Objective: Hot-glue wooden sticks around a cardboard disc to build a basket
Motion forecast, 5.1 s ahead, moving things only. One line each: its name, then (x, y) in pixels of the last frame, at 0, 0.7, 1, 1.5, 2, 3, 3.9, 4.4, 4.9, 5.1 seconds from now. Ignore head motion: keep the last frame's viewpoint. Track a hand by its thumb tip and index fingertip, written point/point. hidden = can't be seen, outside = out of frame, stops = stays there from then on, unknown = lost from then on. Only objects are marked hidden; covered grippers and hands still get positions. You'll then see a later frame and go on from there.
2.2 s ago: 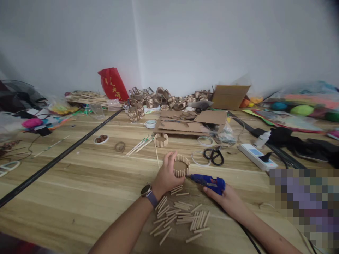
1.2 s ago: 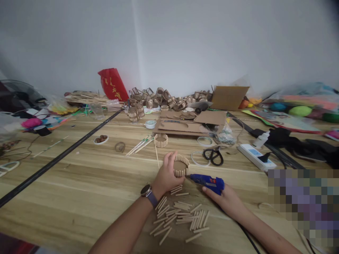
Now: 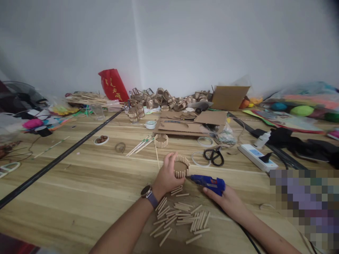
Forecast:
blue hot glue gun: (212, 184) (212, 184) (212, 184) (220, 180) (226, 176) stops
single short wooden stick: (182, 195) (182, 195) (182, 195) (182, 195) (182, 195) hidden (196, 175) (193, 176) hidden hidden
left hand: (182, 178)/(177, 152) (182, 178)/(177, 152) (182, 179)/(178, 152) (181, 175)/(173, 150) (181, 175)/(174, 151) (182, 176)/(174, 151) (184, 183)/(182, 156) stops

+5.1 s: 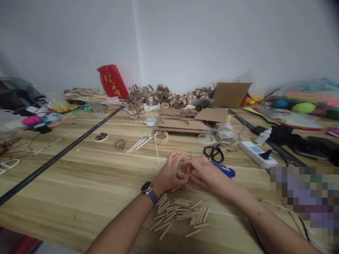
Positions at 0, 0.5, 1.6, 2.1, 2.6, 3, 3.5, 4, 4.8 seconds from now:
right hand: (190, 172)/(186, 171) (190, 171)/(183, 168) (189, 176)/(180, 172) (189, 176)/(182, 174) (190, 177)/(181, 174) (189, 176)/(180, 174) (189, 175)/(179, 171) (189, 175)/(181, 172) (201, 177)/(191, 169)

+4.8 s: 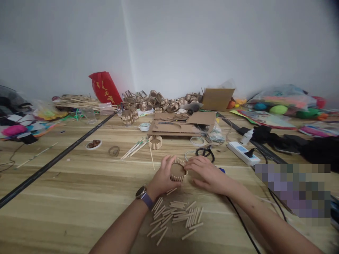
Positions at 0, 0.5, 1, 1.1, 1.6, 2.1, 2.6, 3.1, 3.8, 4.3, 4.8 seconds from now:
pile of short wooden sticks: (175, 214) (175, 214) (175, 214) (175, 214) (167, 207) (170, 195) (171, 193) (173, 193) (151, 191) (141, 180) (136, 173)
left hand: (184, 187)/(176, 156) (163, 159)/(167, 160) (167, 159)/(166, 164) (173, 162)/(169, 166) (178, 245)/(165, 191) (180, 208)/(181, 190) (177, 202)/(180, 190) (180, 198)/(179, 200) (160, 196)/(162, 196) (144, 182)/(145, 183) (141, 175)/(146, 171)
right hand: (195, 179)/(184, 171) (189, 181)/(184, 167) (203, 238)/(190, 200) (197, 235)/(185, 201) (178, 214)/(167, 203) (191, 198)/(183, 197) (190, 196)/(180, 193) (190, 194)/(189, 200) (190, 187)/(193, 193) (191, 179)/(191, 183) (183, 179)/(181, 175)

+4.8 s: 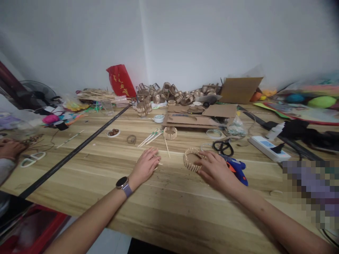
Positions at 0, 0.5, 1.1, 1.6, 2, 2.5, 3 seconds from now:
round basket of wooden sticks on a cardboard disc: (194, 159) (194, 154) (191, 158) (194, 172) (194, 170) stops
left hand: (158, 162)/(162, 159) (198, 202)/(188, 173) (229, 216)/(214, 214) (181, 168)/(183, 175) (171, 158)/(175, 164) (175, 163)/(179, 168) (179, 169)/(184, 170)
right hand: (199, 169)/(197, 165) (201, 161)/(199, 160) (198, 165)/(196, 165) (201, 182)/(197, 182) (205, 172)/(202, 170) (202, 141)/(202, 144) (193, 121)/(195, 118)

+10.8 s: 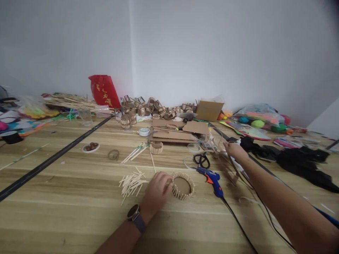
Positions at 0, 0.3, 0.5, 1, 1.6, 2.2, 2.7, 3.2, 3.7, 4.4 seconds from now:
blue hot glue gun: (212, 179) (212, 179) (212, 179) (212, 179) (212, 179) (212, 179) (212, 178) (236, 178) (240, 181) (240, 181)
curled brown cardboard strip: hidden (223, 135) (218, 121) (186, 150) (181, 194) (163, 188) (175, 182) (178, 185) (193, 198) (190, 199)
left hand: (170, 183)/(173, 180) (187, 212)/(178, 172) (185, 202)/(180, 172) (160, 169)/(158, 161) (160, 167)/(165, 172) (157, 167)/(163, 176) (162, 171)/(168, 184) (164, 174)/(169, 188) (173, 187)/(173, 194) (169, 190)/(168, 197)

